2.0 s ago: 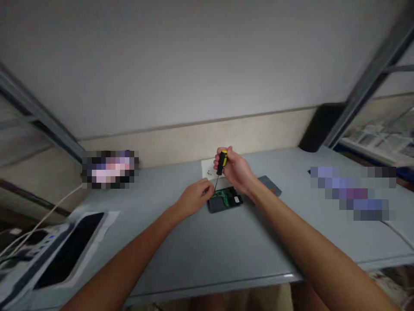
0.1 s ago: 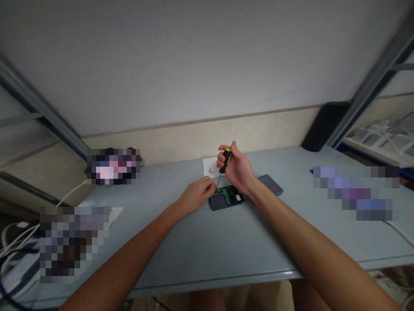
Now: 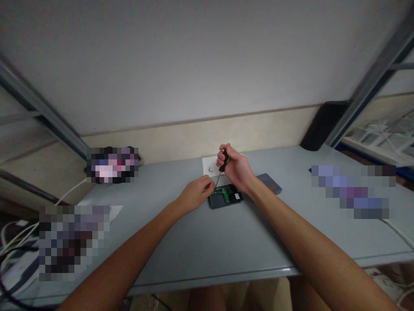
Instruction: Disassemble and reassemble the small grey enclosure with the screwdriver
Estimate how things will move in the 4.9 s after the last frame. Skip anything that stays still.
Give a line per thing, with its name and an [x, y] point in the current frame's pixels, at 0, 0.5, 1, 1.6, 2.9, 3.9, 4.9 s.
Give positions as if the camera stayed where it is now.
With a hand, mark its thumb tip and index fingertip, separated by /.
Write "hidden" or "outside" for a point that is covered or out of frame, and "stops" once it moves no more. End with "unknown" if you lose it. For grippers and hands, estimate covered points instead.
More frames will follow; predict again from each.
black and yellow screwdriver: [223, 164] [219, 168] [214, 172] [216, 167] [222, 164] stops
right hand: [224, 141]/[223, 150] [218, 149]/[216, 152] [212, 155]/[204, 162] [216, 154]/[210, 155] [227, 142]/[222, 151] stops

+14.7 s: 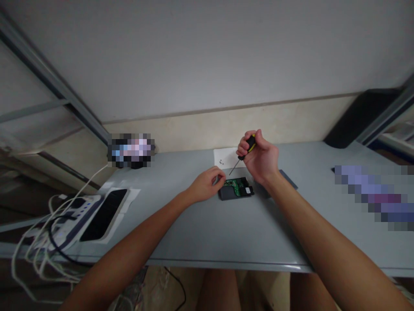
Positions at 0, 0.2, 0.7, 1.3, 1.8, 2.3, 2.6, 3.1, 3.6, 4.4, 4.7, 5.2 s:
black and yellow screwdriver: [246, 150] [254, 147] [245, 158] [251, 173] [268, 216] [299, 208] stops
green circuit board: [239, 187] [239, 187] [239, 187] [242, 181] [249, 215] stops
flat grey enclosure base: [232, 190] [232, 190] [232, 190] [229, 185] [229, 182] [229, 182] [229, 182] [229, 182] [230, 180] [225, 182] [226, 183] [230, 185]
grey enclosure cover with red lettering: [285, 180] [285, 180] [285, 180] [285, 180] [285, 180] [277, 187] [279, 189] [283, 192] [282, 189] [292, 193] stops
left hand: [225, 179]/[225, 183] [225, 180]/[225, 184] [224, 179]/[225, 181] [221, 174]/[222, 176] [221, 174]/[224, 176] [217, 168]/[218, 167] [233, 161]/[234, 162] [239, 160]/[238, 162] [222, 193]/[227, 194] [214, 188]/[221, 191] [215, 190]/[222, 194] [218, 193]/[225, 195]
right hand: [258, 123]/[249, 140] [267, 119]/[257, 136] [228, 162]/[233, 166] [249, 192]/[235, 177] [257, 225]/[243, 208] [284, 205]/[273, 187] [285, 205]/[272, 188] [286, 207]/[271, 190] [283, 207]/[267, 189] [283, 208]/[273, 201] stops

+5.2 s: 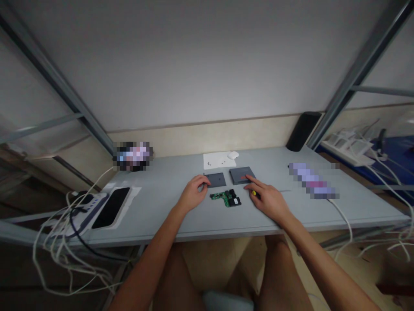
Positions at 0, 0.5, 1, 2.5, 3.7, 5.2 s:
black and yellow screwdriver: [260, 193] [261, 193] [262, 192] [262, 191] [254, 201] [235, 178]
green circuit board: [228, 198] [228, 198] [228, 198] [228, 198] [227, 198] [217, 179]
left hand: [205, 185]/[210, 186] [206, 185]/[211, 186] [206, 186]/[211, 187] [204, 182]/[209, 182] [197, 176]/[200, 175] [202, 180]/[205, 175]
right hand: [252, 192]/[245, 190] [253, 191]/[247, 190] [254, 191]/[248, 190] [255, 190]/[248, 182] [241, 203]/[236, 196] [225, 183]/[220, 178]

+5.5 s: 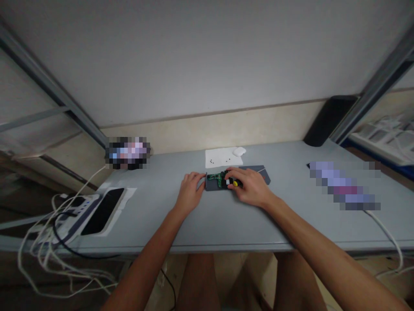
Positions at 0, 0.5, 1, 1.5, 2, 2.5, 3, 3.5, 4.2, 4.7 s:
black and yellow screwdriver: [242, 180] [239, 181] [238, 181] [256, 169] [254, 148] [247, 152] [247, 151] [251, 148] [247, 151] [247, 150]
left hand: [204, 182]/[207, 176] [204, 182]/[206, 176] [203, 182]/[206, 176] [214, 182]/[218, 176] [228, 185]/[232, 171] [230, 188]/[233, 175] stops
right hand: [230, 185]/[225, 181] [229, 189]/[224, 183] [228, 188]/[222, 182] [246, 169]/[241, 170] [253, 135]/[252, 143] [255, 134]/[248, 147] [255, 134]/[248, 147] [260, 132]/[253, 145] [248, 139]/[248, 150] [250, 137]/[249, 149]

